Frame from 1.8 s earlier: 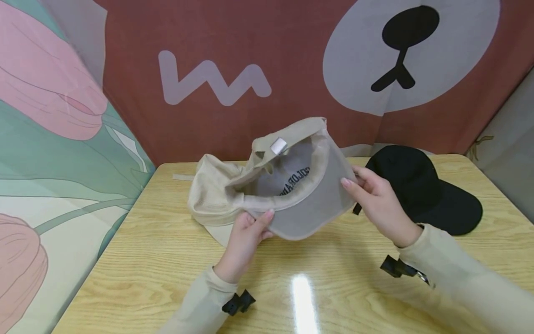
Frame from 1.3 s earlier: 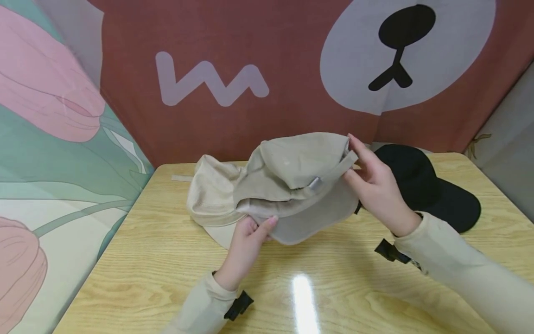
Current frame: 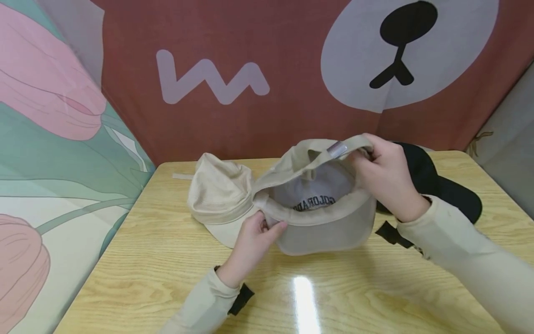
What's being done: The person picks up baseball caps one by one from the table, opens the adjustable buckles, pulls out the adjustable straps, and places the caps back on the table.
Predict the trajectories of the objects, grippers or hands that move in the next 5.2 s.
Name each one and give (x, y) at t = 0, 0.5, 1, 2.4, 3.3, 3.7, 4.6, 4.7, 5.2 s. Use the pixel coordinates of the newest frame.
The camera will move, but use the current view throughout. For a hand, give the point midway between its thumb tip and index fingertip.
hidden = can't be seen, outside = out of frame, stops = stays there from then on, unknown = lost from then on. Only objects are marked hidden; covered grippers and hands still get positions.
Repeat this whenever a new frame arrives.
khaki COLORADO baseball cap: (315, 196) (329, 188) (335, 199) (319, 225) (327, 241) (325, 252) (314, 224) (314, 227) (319, 224)
left hand: (285, 226) (289, 201) (310, 169) (316, 182) (314, 204) (306, 214) (303, 174) stops
right hand: (353, 153) (354, 143) (342, 155) (323, 175) (322, 200) (318, 209) (327, 170) stops

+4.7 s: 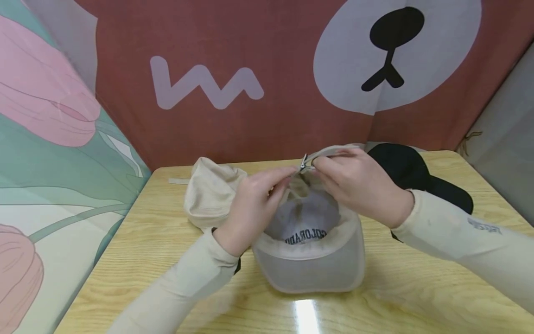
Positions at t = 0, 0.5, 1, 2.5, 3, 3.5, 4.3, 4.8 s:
khaki COLORADO baseball cap: (308, 227) (313, 224) (314, 224) (315, 223) (317, 221) (319, 221) (323, 217) (325, 216)
left hand: (297, 176) (299, 178) (301, 184) stops
right hand: (320, 172) (323, 171) (329, 175) (330, 174) (330, 169) (332, 165) (341, 162) (343, 160)

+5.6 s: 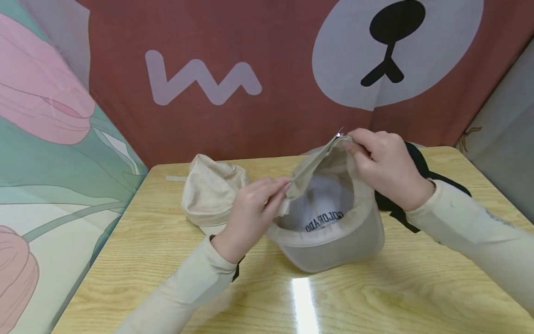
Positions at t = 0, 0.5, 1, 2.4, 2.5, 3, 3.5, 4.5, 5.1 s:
khaki COLORADO baseball cap: (326, 207) (332, 187) (329, 180) (295, 183) (295, 181) (297, 174) (303, 170) (313, 174) (299, 182)
left hand: (291, 186) (296, 196) (278, 197) (247, 187) (245, 188) (243, 189) (249, 190) (263, 206) (254, 207)
right hand: (350, 146) (356, 137) (359, 130) (363, 163) (361, 168) (346, 199) (343, 214) (362, 183) (297, 209)

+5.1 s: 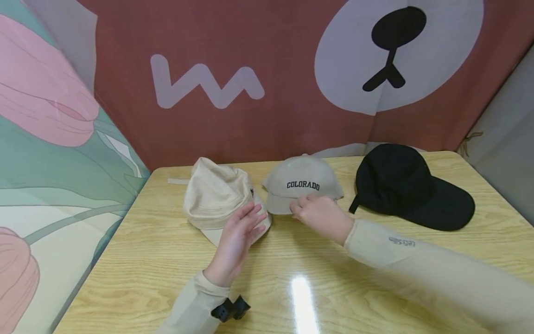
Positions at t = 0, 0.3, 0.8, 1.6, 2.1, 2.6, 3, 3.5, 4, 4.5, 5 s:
black baseball cap: (408, 186) (408, 186) (408, 186) (408, 186) (407, 181) (402, 179) (399, 177) (396, 174) (392, 167) (403, 163) (410, 163)
left hand: (256, 210) (257, 210) (262, 211) (266, 213) (267, 215) (267, 216) (271, 218) (275, 219) (276, 222) stops
right hand: (299, 212) (297, 221) (340, 214) (409, 224) (430, 211) unknown

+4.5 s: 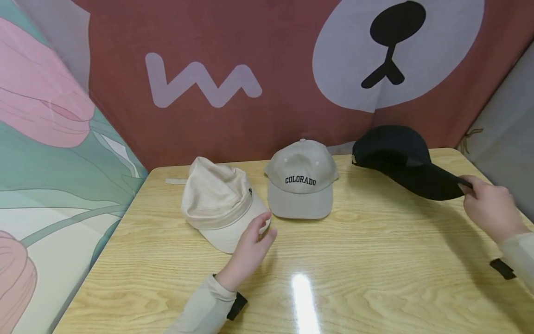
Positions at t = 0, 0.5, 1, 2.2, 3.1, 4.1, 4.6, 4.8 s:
black baseball cap: (401, 161) (409, 160) (389, 168) (339, 198) (311, 198) (324, 211) (322, 230) (324, 239)
left hand: (275, 222) (277, 221) (280, 216) (283, 204) (278, 204) (288, 224) (311, 184) (314, 192)
right hand: (469, 186) (463, 184) (436, 204) (397, 234) (337, 171) (342, 156) (327, 174) (321, 180)

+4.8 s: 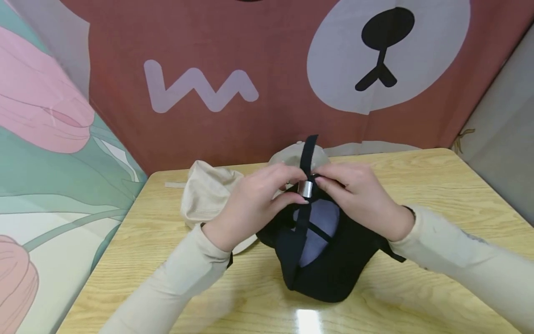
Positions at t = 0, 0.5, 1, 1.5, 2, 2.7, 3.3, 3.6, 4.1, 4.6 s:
black baseball cap: (317, 237) (311, 236) (319, 229) (308, 229) (314, 223) (320, 216) (319, 217) (321, 212) stops
left hand: (308, 192) (303, 196) (295, 189) (302, 181) (300, 179) (298, 176) stops
right hand: (315, 180) (311, 188) (313, 175) (327, 174) (336, 170) (340, 160) (341, 159) (346, 155) stops

